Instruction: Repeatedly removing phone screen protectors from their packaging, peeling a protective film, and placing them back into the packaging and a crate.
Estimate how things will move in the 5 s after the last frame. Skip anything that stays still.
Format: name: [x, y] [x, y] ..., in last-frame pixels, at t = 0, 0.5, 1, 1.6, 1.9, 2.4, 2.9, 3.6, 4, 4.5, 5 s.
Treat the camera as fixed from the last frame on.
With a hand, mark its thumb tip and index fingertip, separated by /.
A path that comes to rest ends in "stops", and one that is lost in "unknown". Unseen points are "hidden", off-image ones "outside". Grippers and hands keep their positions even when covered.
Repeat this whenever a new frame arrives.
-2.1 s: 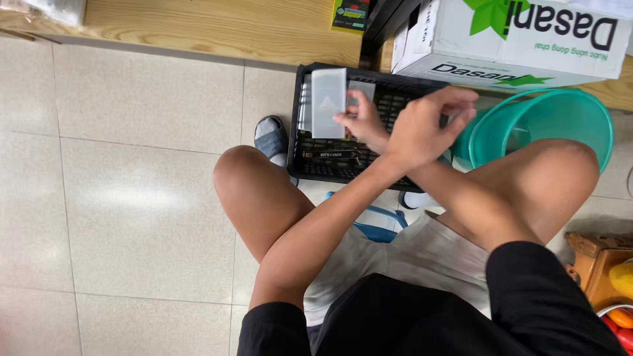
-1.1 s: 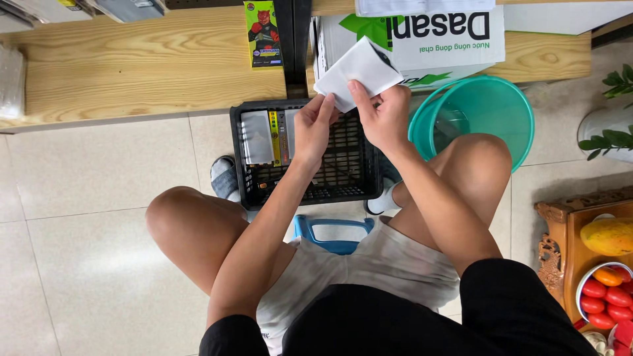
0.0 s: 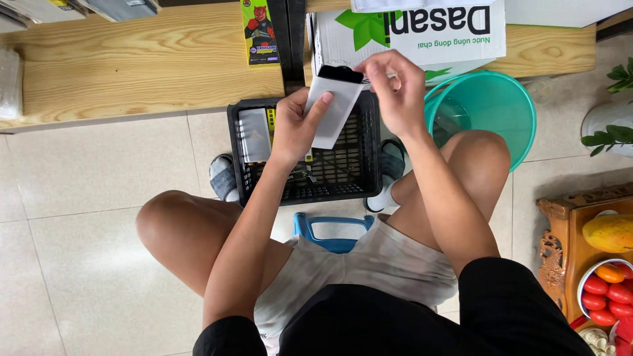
translucent white sleeve: [331, 112] [343, 131] [345, 142] [296, 74] [285, 59] [282, 59] [281, 57] [299, 67] [305, 84] [296, 83] [293, 85]
black Super X Glass screen protector: [338, 79] [368, 89] [398, 50] [331, 87] [322, 83] [323, 83] [324, 83] [338, 57] [315, 79] [308, 79] [309, 79]
left hand: [326, 95]/[330, 104] [348, 118]/[347, 122] [351, 125]/[359, 124] [298, 67]/[308, 86] [291, 65]/[301, 71] [290, 65]/[300, 73] [290, 66]/[298, 80] [272, 61]/[294, 62] [300, 71]/[310, 60] [288, 66]/[299, 61] [289, 66]/[299, 58]
right hand: [360, 69]/[358, 77] [391, 48]/[391, 46] [416, 54]/[374, 27] [355, 81]/[314, 85] [346, 83]/[304, 93] [346, 84]/[304, 89] [346, 84]/[306, 89] [361, 81]/[348, 76] [318, 103]/[339, 65] [336, 94]/[332, 78] [338, 95]/[335, 78]

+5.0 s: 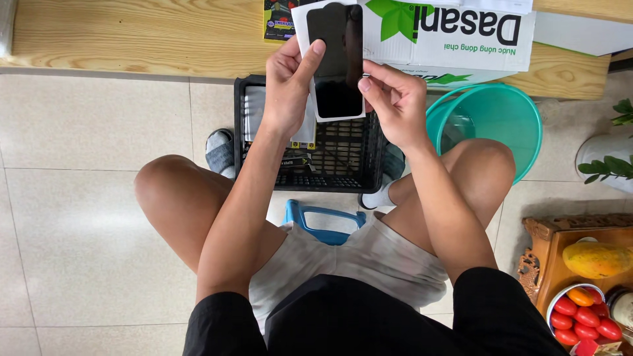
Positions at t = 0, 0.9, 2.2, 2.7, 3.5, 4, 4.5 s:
translucent white sleeve: [318, 64] [318, 64] [328, 77] [350, 90] [368, 107] [368, 122] [354, 115]
black Super X Glass screen protector: [336, 60] [338, 60] [355, 70] [444, 30] [415, 49] [402, 61] hidden
left hand: [321, 43]/[332, 35] [320, 43]/[318, 65] [342, 62]/[337, 59] [354, 75]/[356, 81] [377, 109]/[364, 117] [376, 108]/[382, 109] [364, 92]/[360, 104]
right hand: [363, 83]/[362, 64] [362, 82]/[362, 67] [343, 85]/[373, 48] [448, 40]/[448, 4] [438, 67]/[408, 25] [461, 53]/[426, 12] [416, 61]/[375, 74]

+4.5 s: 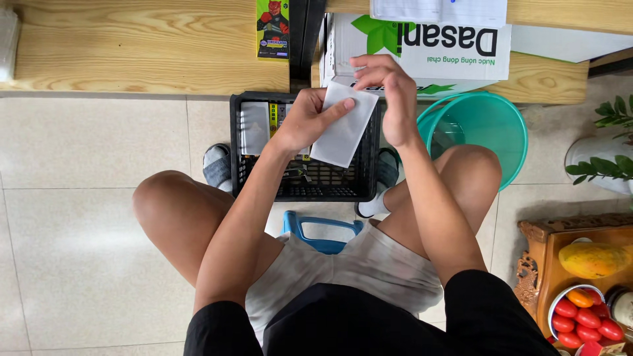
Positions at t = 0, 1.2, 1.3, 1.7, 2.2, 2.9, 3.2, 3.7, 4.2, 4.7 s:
translucent white sleeve: [344, 125] [299, 131] [295, 131] [295, 130] [287, 125] [294, 127] stops
left hand: [351, 103]/[349, 114] [333, 117]/[339, 110] [347, 138]/[355, 132] [365, 153]/[370, 149] [368, 153]/[374, 148] [367, 152]/[374, 146] [368, 152]/[374, 147] [367, 153]/[374, 148] [370, 153]/[376, 148] [354, 130]/[360, 121]
right hand: [396, 73]/[360, 86] [303, 138]/[306, 136] [301, 136]/[305, 135] [306, 133]/[309, 134] [279, 137]/[302, 112] [258, 135]/[266, 136] [255, 136]/[263, 135] [258, 136]/[264, 137] [262, 135]/[266, 137] [276, 124]/[276, 116]

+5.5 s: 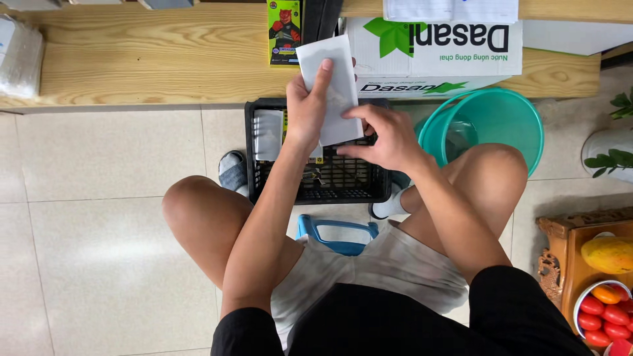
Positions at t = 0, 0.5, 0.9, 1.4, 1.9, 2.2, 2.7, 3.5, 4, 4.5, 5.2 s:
translucent white sleeve: [331, 91] [342, 99] [363, 128] [371, 136] [356, 124] [335, 91] [317, 67] [316, 64] [334, 69] [336, 80] [337, 83]
black Super X Glass screen protector: hidden [346, 48] [387, 85] [406, 78] [441, 57] [376, 93] [350, 81] [351, 80] [377, 62] [346, 68] [350, 71]
left hand: [327, 62]/[332, 78] [351, 73]/[346, 90] [378, 115]/[377, 118] [384, 122]/[390, 115] [368, 106]/[366, 118] [347, 64]/[350, 87] [327, 50]/[334, 72] [328, 50]/[337, 70] [317, 50]/[333, 54] [333, 62]/[345, 61] [336, 60]/[344, 66]
right hand: [337, 156]/[347, 113] [356, 127]/[390, 68] [394, 74]/[390, 75] [422, 96]/[388, 59] [484, 45]/[436, 24] [405, 68]/[359, 74] [380, 84]/[337, 88] [377, 87]/[333, 95] [405, 81]/[371, 82] [361, 91]/[373, 61] [377, 87]/[374, 73]

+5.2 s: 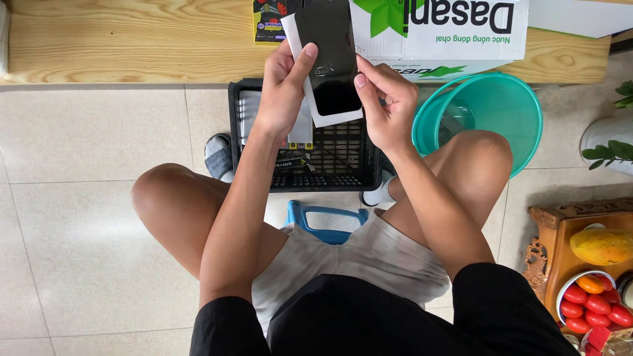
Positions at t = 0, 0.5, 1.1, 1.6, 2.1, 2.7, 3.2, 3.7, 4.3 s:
translucent white sleeve: [318, 69] [319, 67] [315, 70] [329, 85] [359, 104] [363, 122] [357, 118] [339, 107] [305, 91]
black Super X Glass screen protector: [329, 57] [330, 58] [328, 58] [365, 56] [432, 41] [389, 54] [390, 71] hidden hidden
left hand: [312, 45]/[323, 51] [314, 47]/[323, 52] [315, 46]/[324, 49] [331, 58]/[332, 63] [364, 99]/[343, 112] [372, 111]/[358, 123] [368, 107]/[367, 114] [347, 81]/[347, 95] [312, 53]/[322, 39]
right hand: [359, 76]/[356, 60] [359, 77]/[357, 61] [357, 77]/[354, 60] [347, 75]/[374, 37] [466, 44]/[432, 6] [413, 63]/[377, 30] [458, 46]/[416, 17] [401, 76]/[335, 69] [346, 83]/[349, 91]

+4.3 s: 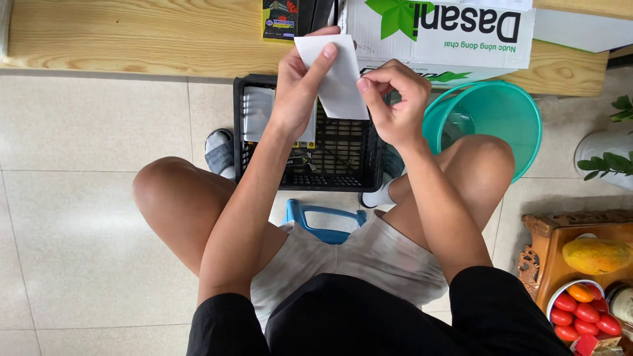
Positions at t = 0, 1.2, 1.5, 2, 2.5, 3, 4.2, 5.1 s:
translucent white sleeve: [333, 77] [304, 113] stops
translucent white sleeve: [258, 113] [258, 113] [258, 113] [256, 111] [265, 116] [329, 76] [362, 103] [377, 129]
black Super X Glass screen protector: hidden hidden hidden hidden hidden hidden [380, 62] [435, 46]
left hand: [329, 46]/[338, 33] [381, 144]/[384, 136] [381, 142]/[386, 135] [375, 137]/[379, 130] [375, 126]/[380, 117] [314, 43]/[286, 15] [377, 88]/[371, 95] [390, 117]/[396, 118]
right hand: [361, 78]/[363, 86] [312, 119]/[318, 119] [301, 116]/[307, 118] [262, 121]/[272, 120] [279, 115]/[280, 114] [352, 85]/[367, 79] [405, 50]/[395, 47] [452, 67]/[409, 26]

